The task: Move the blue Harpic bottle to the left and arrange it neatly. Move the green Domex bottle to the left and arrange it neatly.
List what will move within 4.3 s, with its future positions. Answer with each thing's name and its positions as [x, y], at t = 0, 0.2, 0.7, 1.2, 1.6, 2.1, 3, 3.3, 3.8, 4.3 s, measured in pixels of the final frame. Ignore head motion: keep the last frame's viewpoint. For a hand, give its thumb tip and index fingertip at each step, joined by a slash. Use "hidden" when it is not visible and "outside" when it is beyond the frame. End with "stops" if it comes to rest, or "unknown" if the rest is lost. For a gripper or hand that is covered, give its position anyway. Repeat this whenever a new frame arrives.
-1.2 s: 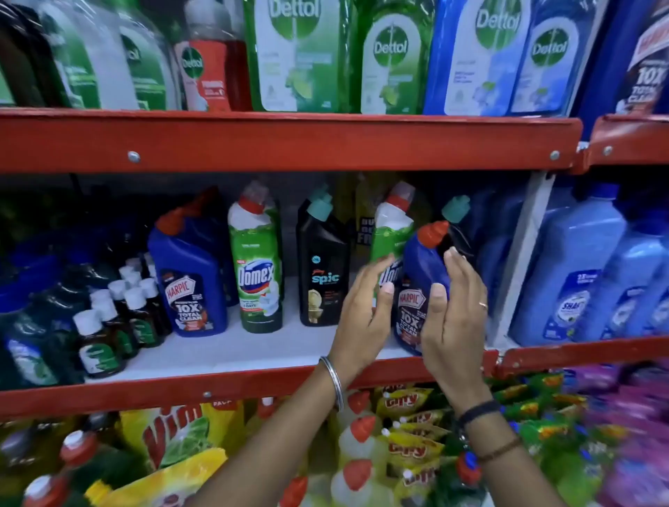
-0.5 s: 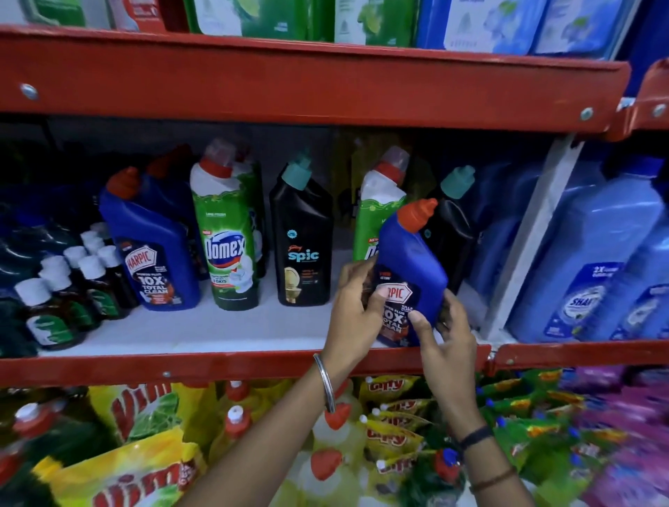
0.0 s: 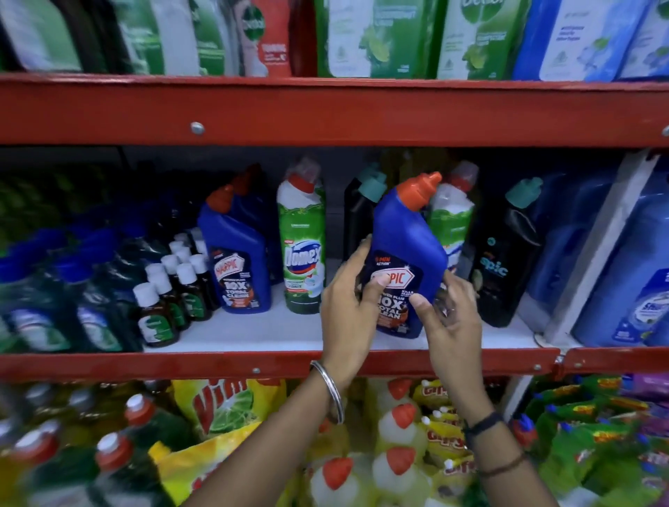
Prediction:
blue Harpic bottle: [402, 261] [327, 260] [220, 271] [221, 275] stops
green Domex bottle: [450, 230] [450, 230] [450, 230] [450, 230] [450, 230] [450, 230] [430, 253] [361, 254] [301, 260] [300, 260]
left hand: [381, 275]/[368, 234] [312, 276]/[294, 237] [203, 286]/[183, 250] [206, 293]/[183, 255] [256, 303]/[255, 277] [435, 290]/[428, 258] [420, 291]/[407, 250] [350, 292]/[326, 254] [290, 298]/[268, 260] [293, 304]/[273, 262]
right hand: [414, 293]/[425, 264] [341, 289]/[355, 257] [235, 296]/[252, 269] [242, 299]/[253, 275] [304, 296]/[306, 278] [468, 278]/[476, 259] [436, 288]/[446, 264] [368, 294]/[378, 268] [309, 297]/[320, 271] [314, 295]/[324, 271]

